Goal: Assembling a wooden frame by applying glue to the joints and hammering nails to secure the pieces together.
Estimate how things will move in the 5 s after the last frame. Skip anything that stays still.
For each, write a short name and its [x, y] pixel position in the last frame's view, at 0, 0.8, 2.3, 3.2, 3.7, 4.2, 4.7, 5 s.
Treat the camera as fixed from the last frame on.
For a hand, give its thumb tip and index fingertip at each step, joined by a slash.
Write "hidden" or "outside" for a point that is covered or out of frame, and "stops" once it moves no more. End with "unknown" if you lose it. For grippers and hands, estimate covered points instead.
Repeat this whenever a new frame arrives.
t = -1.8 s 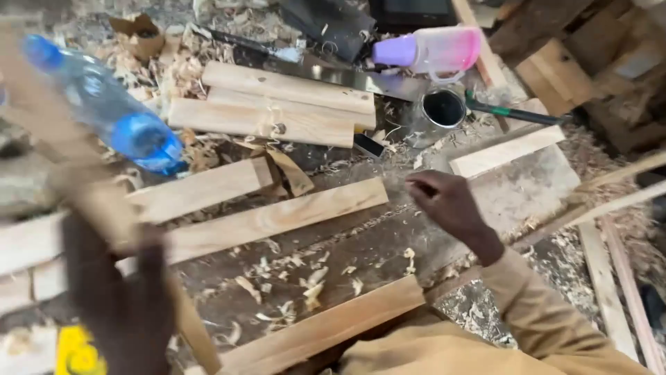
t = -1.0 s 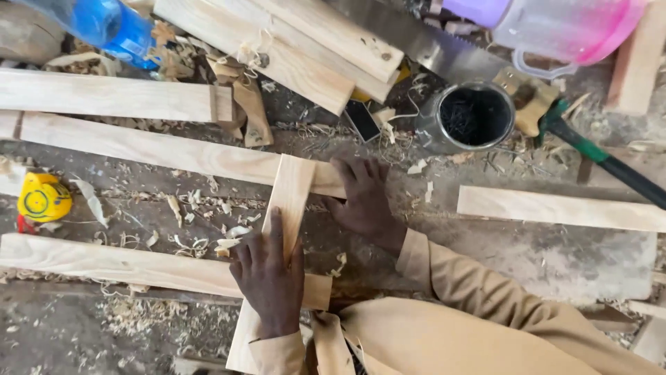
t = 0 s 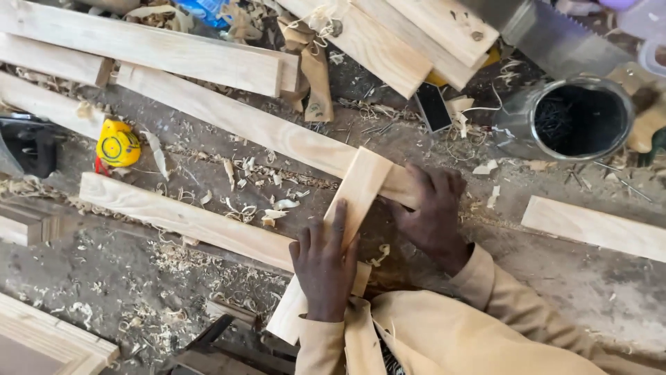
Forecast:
short pale wooden crosspiece: [329, 246] [313, 236] [322, 237] [322, 244] [321, 242] [323, 246] [315, 244] [315, 244]
small steel nail: hidden hidden hidden hidden hidden hidden [397, 189] [356, 170]
left hand: [357, 231]/[338, 201] [344, 227]/[325, 192] [363, 181]/[330, 148] [363, 171]/[334, 146] [365, 162]/[330, 148] [366, 172]/[327, 147] [393, 195]/[388, 184] [364, 174]/[364, 173]
right hand: [385, 195]/[409, 166] [359, 256]/[369, 235] [376, 187]/[380, 150] [374, 184]/[386, 139] [378, 181]/[387, 136] [373, 131]/[381, 132] [399, 198]/[404, 189] [468, 211]/[468, 209]

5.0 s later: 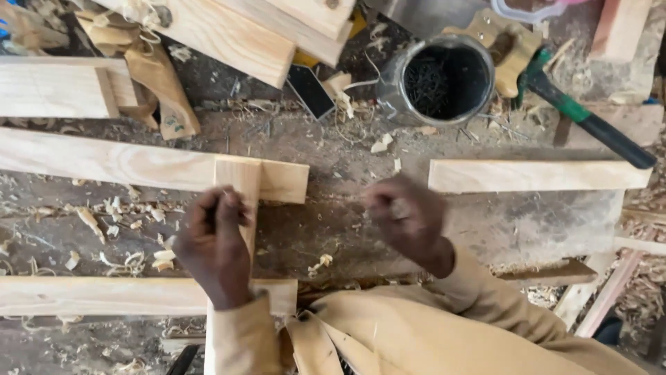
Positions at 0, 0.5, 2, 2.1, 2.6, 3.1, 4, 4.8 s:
short pale wooden crosspiece: [231, 269] [231, 269] [231, 269] [231, 269] [238, 254] [247, 263] [235, 259] [230, 263]
green and black claw hammer: [574, 110] [566, 109] [337, 172] [351, 168] [365, 183] [332, 174] [365, 204] [358, 204]
small steel nail: [229, 192] [247, 178] [228, 192] [232, 192] hidden hidden hidden hidden
left hand: [239, 194]/[242, 192] [247, 181]/[242, 173] [231, 195]/[233, 192] [227, 198]/[231, 193] [254, 190]/[208, 178] [262, 185]/[216, 176] [262, 189]/[212, 177] [255, 187]/[201, 182]
right hand: [363, 204]/[364, 200] [561, 130]/[589, 113] [303, 248]/[283, 211] [318, 242]/[305, 196] [355, 175]/[350, 136] [309, 110]/[288, 112] [347, 221]/[343, 177] [339, 242]/[329, 205]

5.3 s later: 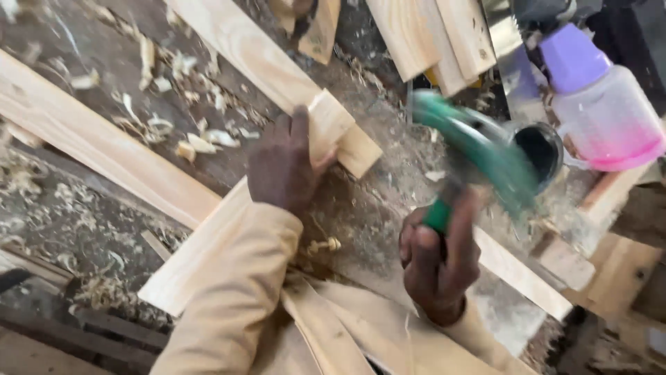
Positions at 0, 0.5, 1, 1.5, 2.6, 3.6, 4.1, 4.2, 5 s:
short pale wooden crosspiece: [243, 205] [250, 204] [246, 208] [238, 220] [236, 215] stops
green and black claw hammer: [445, 203] [377, 169] [405, 160] [403, 158] [410, 170] stops
left hand: [343, 147]/[302, 111] [341, 152]/[301, 114] [338, 155]/[301, 111] [329, 167]/[303, 121] [368, 188]/[375, 178] [415, 213]/[420, 194] [424, 212]/[423, 211] [423, 207]/[425, 205] [397, 162]/[422, 181]
right hand: [415, 221]/[436, 178] [382, 204]/[387, 158] [408, 180]/[418, 139] [398, 126]/[401, 118] [370, 184]/[370, 174] [513, 171]/[499, 170] [512, 168]/[501, 164] [517, 172]/[515, 175] [423, 196]/[417, 169]

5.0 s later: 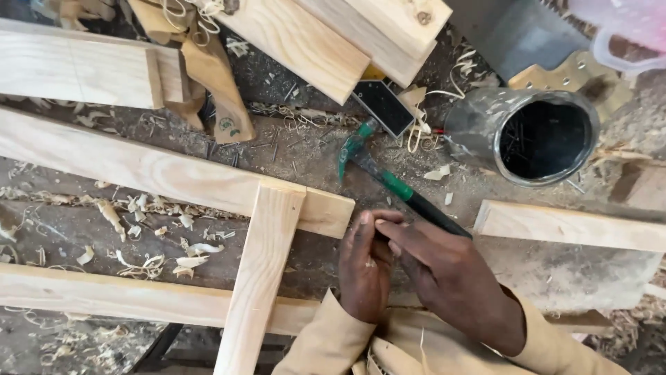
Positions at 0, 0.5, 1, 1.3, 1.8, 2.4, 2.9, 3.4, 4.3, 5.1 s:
green and black claw hammer: [396, 185] [396, 185] [396, 189] [396, 209] [302, 290] [292, 294] [300, 293] [329, 286] [306, 248] [363, 254]
small bunch of steel nails: [377, 224] [383, 224] [260, 225] [246, 211] [245, 228] [246, 226] hidden hidden hidden hidden
left hand: [361, 218]/[399, 223] [396, 218]/[400, 224] [256, 225]/[262, 222] [247, 211]/[249, 208] [243, 226]/[249, 223] [246, 226]/[257, 224] [233, 210]/[225, 213] [230, 211]/[210, 204] [229, 208]/[217, 206] [197, 268]/[200, 249]
right hand: [400, 252]/[381, 224] [395, 230]/[375, 212] [401, 218]/[418, 178] [403, 248]/[393, 202] [314, 340]/[288, 302] [308, 336]/[277, 302] [319, 344]/[285, 313] [316, 342]/[286, 310] [326, 296]/[296, 272] [343, 306]/[355, 241]

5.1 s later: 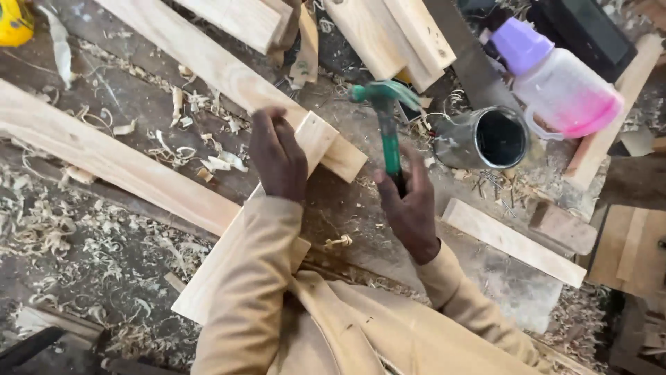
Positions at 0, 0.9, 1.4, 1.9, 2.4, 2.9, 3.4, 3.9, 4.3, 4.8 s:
green and black claw hammer: [391, 151] [380, 171] [367, 176] [371, 186] [376, 193] [352, 187] [362, 185] [352, 190] [361, 180] [359, 197]
left hand: [272, 120]/[279, 108] [352, 211]/[353, 204] [349, 209]/[349, 203] [275, 162]/[275, 153] [306, 142]/[310, 137] [309, 142]/[318, 143] [312, 143]/[316, 146] [289, 136]/[303, 131] [274, 146]/[285, 144] [268, 134]/[270, 135]
right hand: [377, 170]/[396, 128] [361, 198]/[362, 196] [342, 210]/[355, 219] [363, 217]/[373, 175] [378, 225]/[385, 184] [363, 222]/[362, 186] [368, 220]/[365, 188] [362, 222]/[362, 189] [376, 218]/[367, 188] [365, 215]/[364, 184]

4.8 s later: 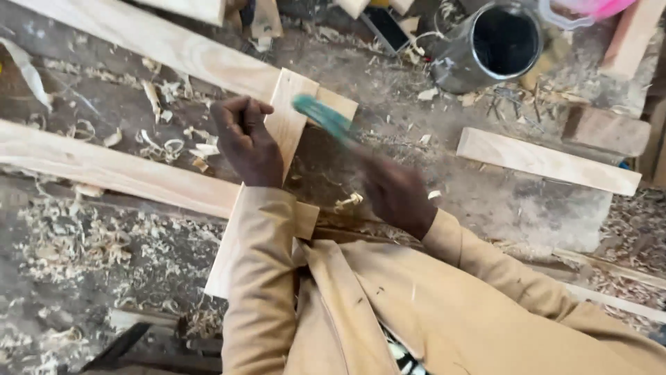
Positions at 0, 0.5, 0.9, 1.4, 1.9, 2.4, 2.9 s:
green and black claw hammer: [349, 143] [345, 118] [340, 134] [316, 121] [309, 119] [327, 118] [322, 103]
left hand: [240, 97]/[243, 97] [246, 81]/[249, 88] [265, 88]/[268, 85] [270, 87]/[276, 88] [266, 93]/[272, 95] [256, 90]/[261, 106] [237, 97]/[239, 78]
right hand: [360, 160]/[351, 127] [360, 147]/[345, 108] [350, 162]/[337, 125] [330, 156]/[313, 117] [331, 153]/[314, 118] [337, 156]/[334, 120] [343, 149]/[329, 108]

